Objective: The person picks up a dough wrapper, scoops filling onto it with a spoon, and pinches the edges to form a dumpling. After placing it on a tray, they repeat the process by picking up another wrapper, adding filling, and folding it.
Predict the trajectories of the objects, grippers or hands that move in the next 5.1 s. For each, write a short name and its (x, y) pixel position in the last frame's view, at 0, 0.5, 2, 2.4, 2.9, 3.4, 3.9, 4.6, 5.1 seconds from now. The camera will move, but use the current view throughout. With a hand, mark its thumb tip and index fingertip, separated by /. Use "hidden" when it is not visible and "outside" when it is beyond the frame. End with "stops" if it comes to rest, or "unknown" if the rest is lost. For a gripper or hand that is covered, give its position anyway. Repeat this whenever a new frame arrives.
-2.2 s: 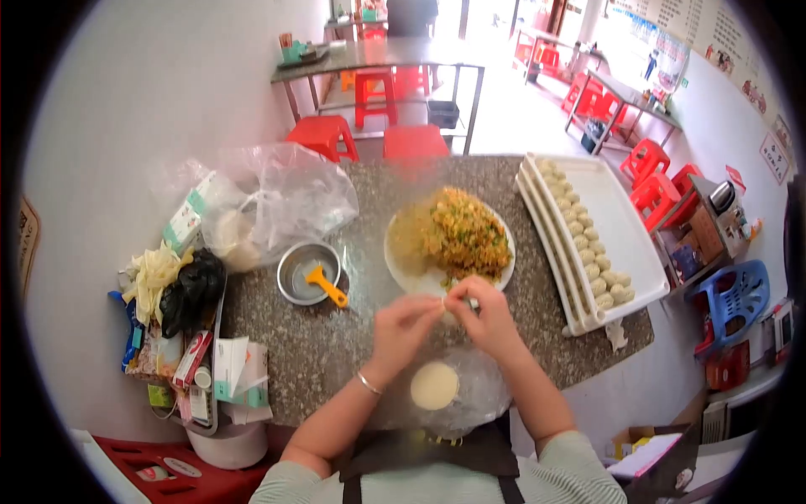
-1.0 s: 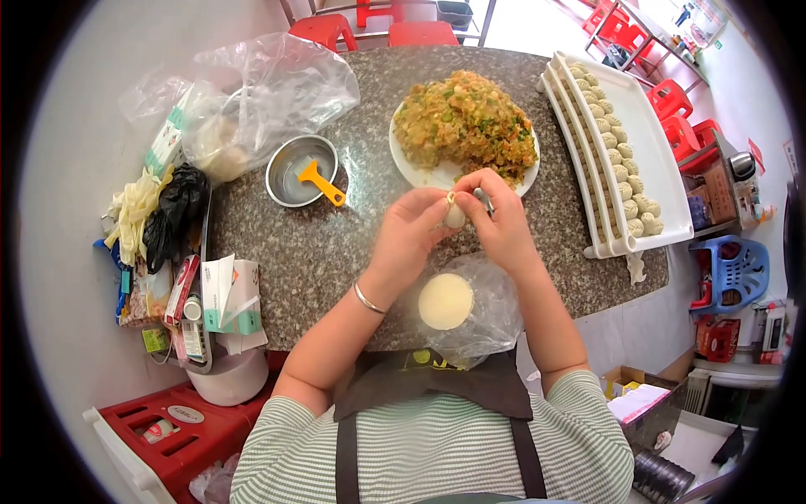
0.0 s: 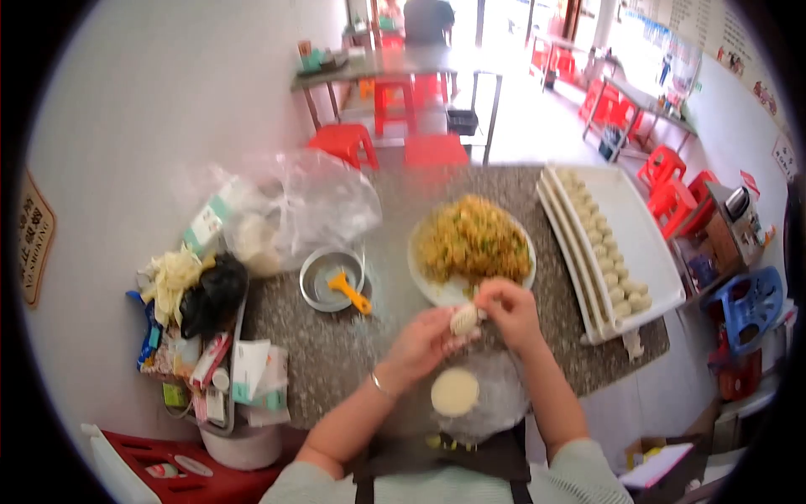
pleated dumpling: (463, 319) (474, 326) (634, 277) stops
round dough wrapper (dumpling): hidden hidden (437, 370) (425, 353) (430, 355) (438, 346) (461, 351) (445, 338) (454, 327)
metal spoon: hidden hidden (494, 323) (494, 323) (514, 305) (514, 294) (467, 315) (498, 317) (488, 328)
left hand: (446, 314)/(468, 309) (464, 316)/(471, 300) (427, 357)/(431, 348) (418, 346)/(427, 337) (423, 348)/(431, 336) (430, 342)/(430, 328) (454, 362)/(464, 335) (438, 338)/(451, 327) (439, 313)/(458, 306)
right hand: (479, 303)/(478, 300) (471, 349)/(468, 315) (496, 343)/(506, 315) (499, 348)/(504, 334) (530, 321)/(527, 307) (525, 326)/(523, 314) (479, 350)/(480, 324) (522, 339)/(518, 328) (511, 355)/(503, 346)

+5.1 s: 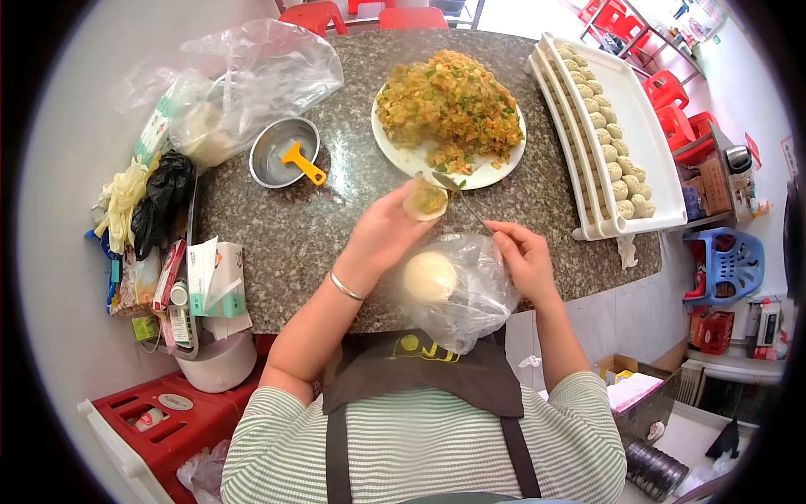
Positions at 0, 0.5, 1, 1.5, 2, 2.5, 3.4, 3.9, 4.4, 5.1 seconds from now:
round dough wrapper (dumpling): (426, 200) (424, 188) (427, 185) (420, 185) (418, 180) (425, 178) (407, 168) (411, 174) (421, 179) (413, 178)
metal spoon: (469, 204) (481, 186) (479, 181) (453, 203) (474, 171) (467, 159) hidden hidden hidden hidden
left hand: (407, 183)/(431, 175) (406, 171)/(432, 167) (410, 168)/(432, 167) (400, 167)/(428, 162) (420, 191)/(421, 164) (421, 198)/(422, 177) (403, 182)/(406, 169) (406, 183)/(408, 169) stops
right hand: (495, 240)/(486, 229) (502, 209)/(494, 191) (495, 209)/(487, 193) (493, 229)/(479, 215) (487, 187)/(487, 173) (442, 182)/(440, 175) (425, 174)/(428, 169) stops

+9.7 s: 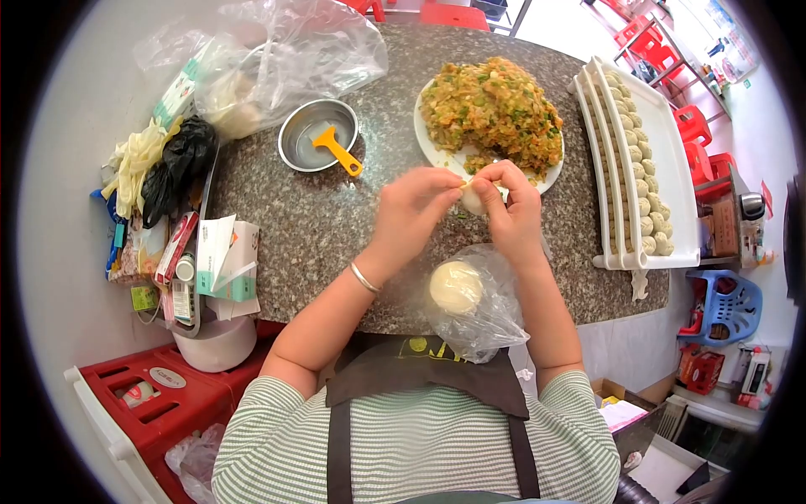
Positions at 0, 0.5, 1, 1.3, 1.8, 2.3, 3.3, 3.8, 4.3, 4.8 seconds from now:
round dough wrapper (dumpling): (471, 197) (465, 197) (459, 198) (457, 197) (468, 197) (461, 199) (663, 193) hidden hidden hidden
stack of round dough wrappers: (456, 287) (456, 287) (456, 287) (456, 287) (456, 287) (456, 287) (456, 287) (456, 287) (465, 302) (451, 282)
small clear plastic bag: (476, 302) (476, 302) (476, 302) (476, 302) (476, 302) (476, 302) (476, 302) (476, 302) (499, 311) (483, 300)
left hand: (454, 196)/(456, 185) (455, 197)/(458, 189) (450, 187)/(455, 181) (450, 190)/(449, 183) (451, 187)/(468, 178) (448, 192)/(470, 190) (463, 238)/(469, 222) (461, 341)/(473, 303) (458, 331)/(449, 318) (455, 324)/(435, 281)
right hand: (476, 184)/(477, 183) (469, 186)/(475, 184) (469, 185)/(472, 183) (463, 190)/(468, 187) (486, 182)/(488, 180) (482, 183)/(482, 181) (665, 194)/(660, 184) (585, 249)/(582, 229) (522, 323)/(511, 307) (458, 293)/(465, 274)

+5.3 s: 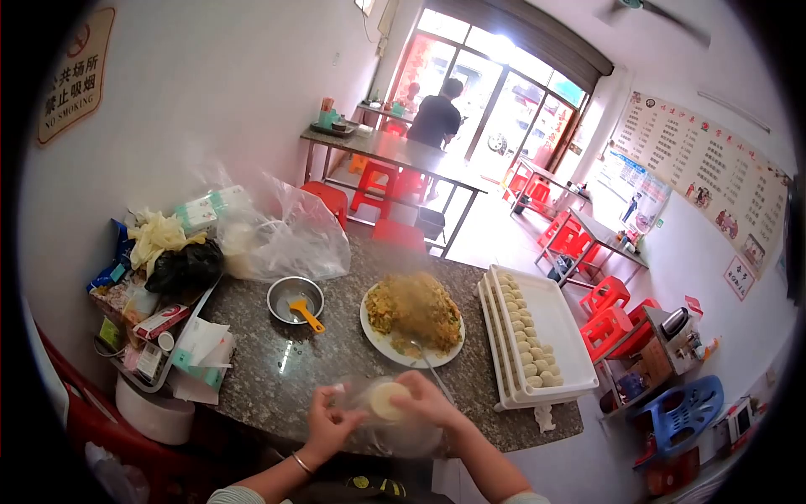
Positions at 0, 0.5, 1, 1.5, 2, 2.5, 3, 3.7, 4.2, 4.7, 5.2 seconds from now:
stack of round dough wrappers: (389, 401) (369, 379) (398, 364) (398, 368) (395, 375) (397, 383) stops
small clear plastic bag: (397, 422) (396, 420) (409, 415) (411, 420) (415, 421) (417, 428) (417, 431) (412, 432) (406, 435) stops
left hand: (362, 415)/(341, 393) (378, 397)/(372, 366) (412, 384)/(401, 359) (415, 386)/(406, 368) (411, 393)/(406, 376) (417, 401)/(408, 380) (420, 404)/(408, 380) (413, 399)/(402, 375) stops
right hand: (390, 397)/(394, 384) (378, 390)/(381, 367) (422, 347)/(406, 350) (430, 347)/(413, 357) (419, 352)/(410, 360) (419, 356)/(412, 364) (420, 356)/(412, 365) (421, 358)/(416, 357) (406, 364)/(402, 366) (407, 359)/(407, 368) (421, 352)/(412, 364)

